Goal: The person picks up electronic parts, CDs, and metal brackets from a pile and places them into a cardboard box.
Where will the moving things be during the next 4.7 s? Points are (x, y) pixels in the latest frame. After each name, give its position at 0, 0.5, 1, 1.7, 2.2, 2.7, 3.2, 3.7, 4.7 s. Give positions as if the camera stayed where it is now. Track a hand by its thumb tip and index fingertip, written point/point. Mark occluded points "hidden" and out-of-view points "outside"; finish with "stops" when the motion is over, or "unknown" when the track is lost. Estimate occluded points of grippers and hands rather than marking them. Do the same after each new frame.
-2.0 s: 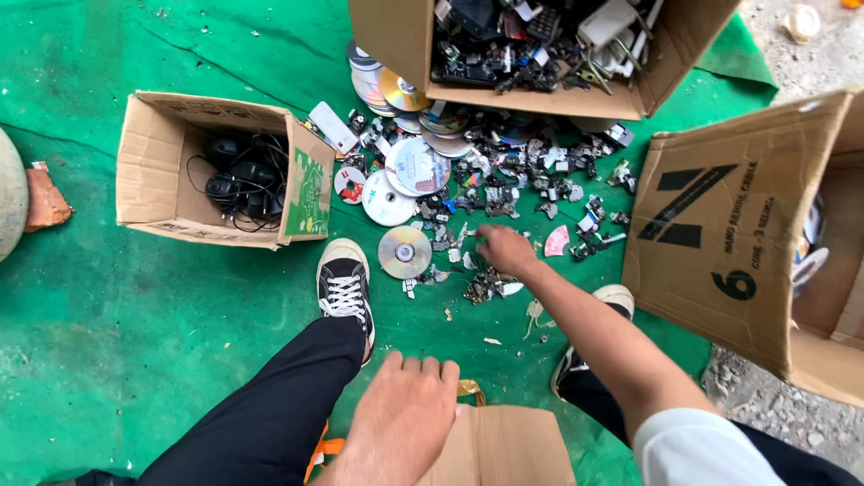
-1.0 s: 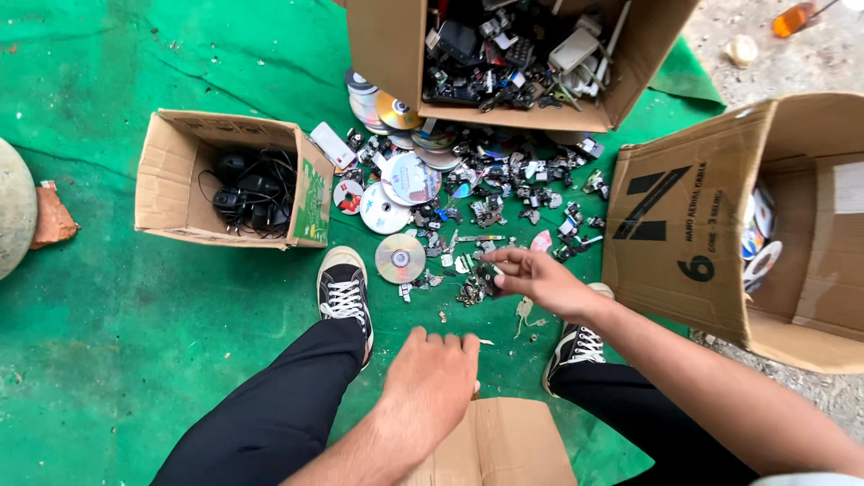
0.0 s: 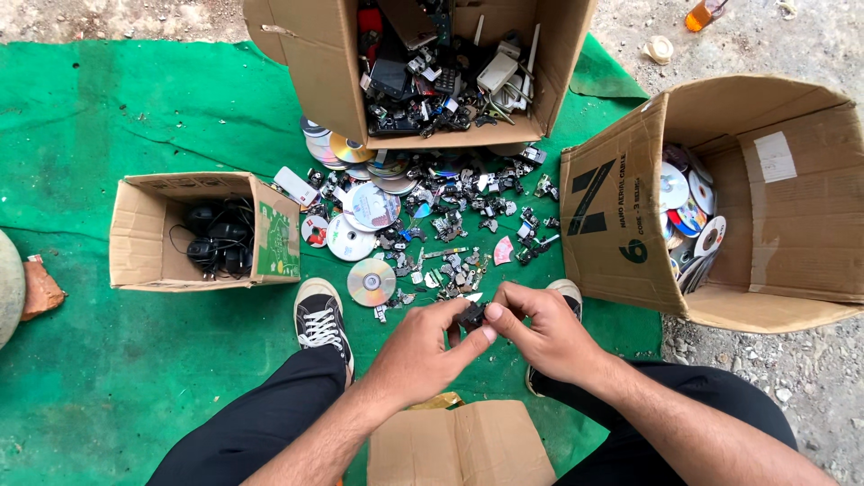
small black electronic component: (471, 316) (443, 305) (414, 273) hidden hidden hidden hidden hidden hidden
left hand: (493, 330)/(468, 341) (456, 321)/(449, 315) (419, 270)/(421, 279) (433, 197)/(437, 203) (451, 386)/(432, 363) (413, 362)/(390, 348) (407, 378)/(387, 356) (400, 381)/(383, 358) (409, 393)/(386, 367)
right hand: (487, 308)/(508, 329) (498, 291)/(512, 296) (497, 304)/(516, 293) (498, 306)/(521, 295) (502, 318)/(520, 304) (499, 319)/(519, 309) (454, 302)/(458, 290) (422, 216)/(415, 198) (407, 212)/(416, 201)

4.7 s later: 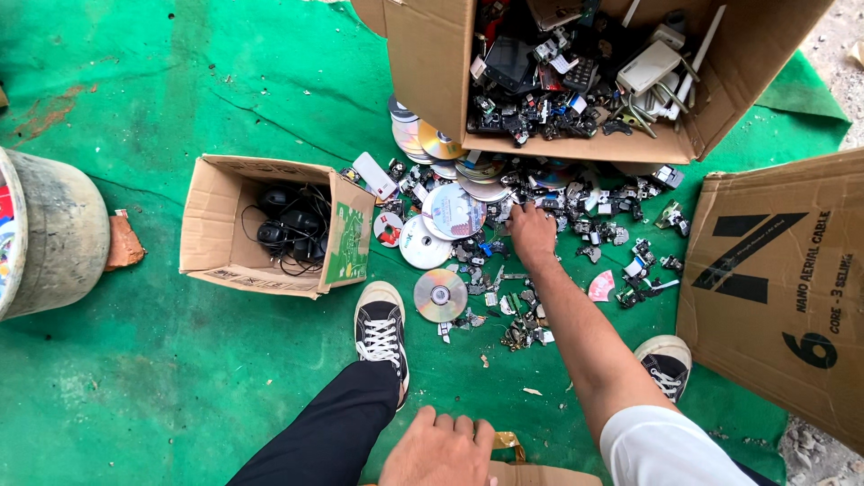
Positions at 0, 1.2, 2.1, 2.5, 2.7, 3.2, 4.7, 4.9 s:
small white and silver electronic part: hidden outside (628, 413) (588, 258) (585, 153) hidden hidden hidden
optical pickup with white ribbon cable: hidden hidden hidden hidden hidden hidden (549, 300) (563, 340)
left hand: (494, 479)/(469, 436) outside (595, 461)/(550, 427) (530, 407)/(510, 382) (524, 404)/(503, 384) (512, 415)/(492, 384) (510, 417)/(498, 384) (525, 423)/(526, 354)
right hand: (502, 226)/(515, 214) outside (643, 422)/(660, 448) (600, 265)/(599, 282) (604, 180)/(592, 183) (573, 325)/(568, 328) (550, 283)/(538, 290) (588, 328)/(573, 344)

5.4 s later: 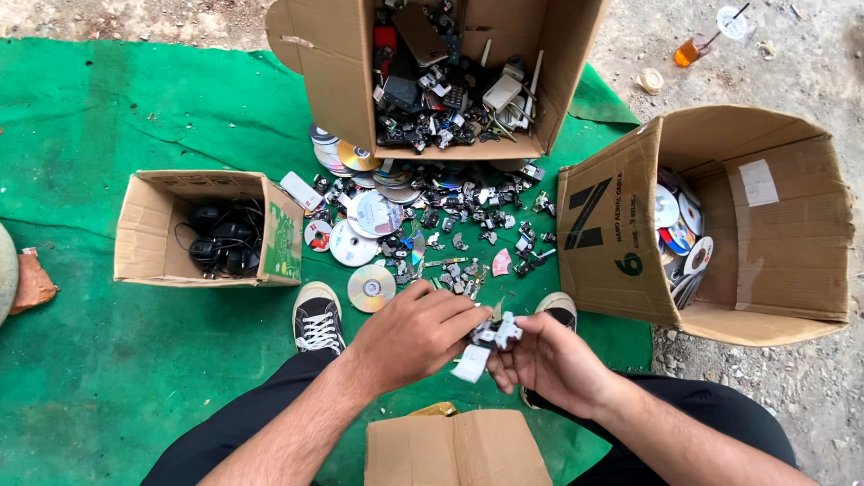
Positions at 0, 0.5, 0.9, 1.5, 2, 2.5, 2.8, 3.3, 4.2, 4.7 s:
optical pickup with white ribbon cable: (489, 340) (480, 322) (490, 302) (490, 298) (476, 178) hidden hidden hidden hidden hidden
left hand: (470, 325)/(486, 314) (482, 345)/(459, 351) (483, 326)/(466, 334) (443, 324)/(419, 312) (425, 322)/(409, 308) (427, 323)/(408, 308) (429, 328)/(410, 311) (418, 336)/(406, 316) (395, 365)/(376, 347) (391, 383)/(375, 352)
right hand: (515, 317)/(493, 350) (494, 335)/(486, 332) (499, 323)/(487, 315) (489, 307)/(484, 312) (469, 183)/(466, 194) (444, 127)/(437, 130) (476, 281)/(468, 287) (516, 315)/(504, 308) (428, 313)/(428, 321) (367, 233)/(365, 248)

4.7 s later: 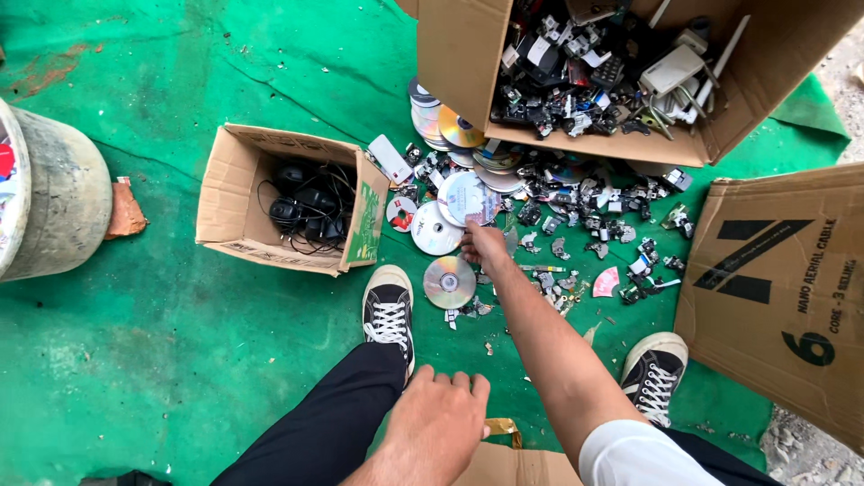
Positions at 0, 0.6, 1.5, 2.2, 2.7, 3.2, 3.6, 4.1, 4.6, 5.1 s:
light blue printed CD: (471, 200) (482, 231) (695, 393) (720, 392) (694, 374) (642, 353) outside outside hidden hidden
left hand: (486, 428)/(472, 386) (498, 422)/(482, 385) outside/(645, 332) (697, 462)/(710, 338) (639, 383)/(648, 335) (613, 374)/(600, 337) outside outside outside (827, 475)/(797, 424)
right hand: (466, 219)/(461, 236) (501, 242)/(501, 235) (751, 437)/(775, 344) (756, 426)/(798, 346) (762, 421)/(781, 341) outside/(773, 462) outside outside outside outside

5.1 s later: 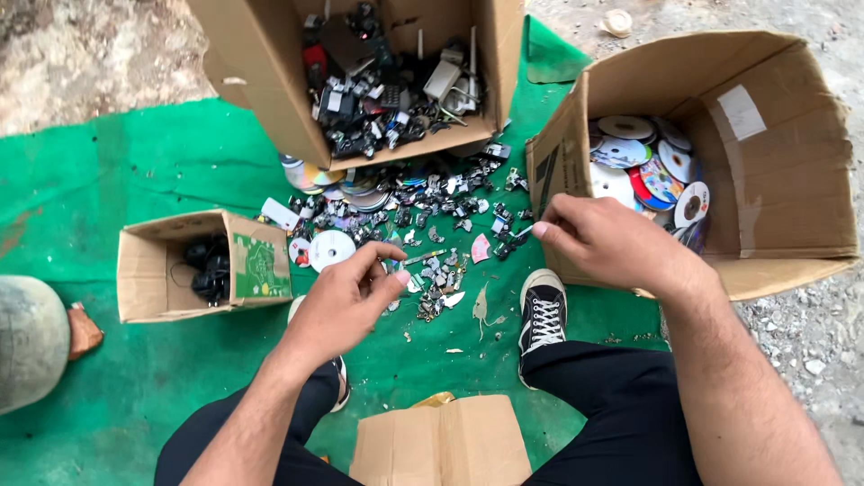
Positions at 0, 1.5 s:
left hand: (403, 279)/(405, 261) (269, 321)/(256, 297)
right hand: (539, 229)/(548, 235) (341, 307)/(338, 295)

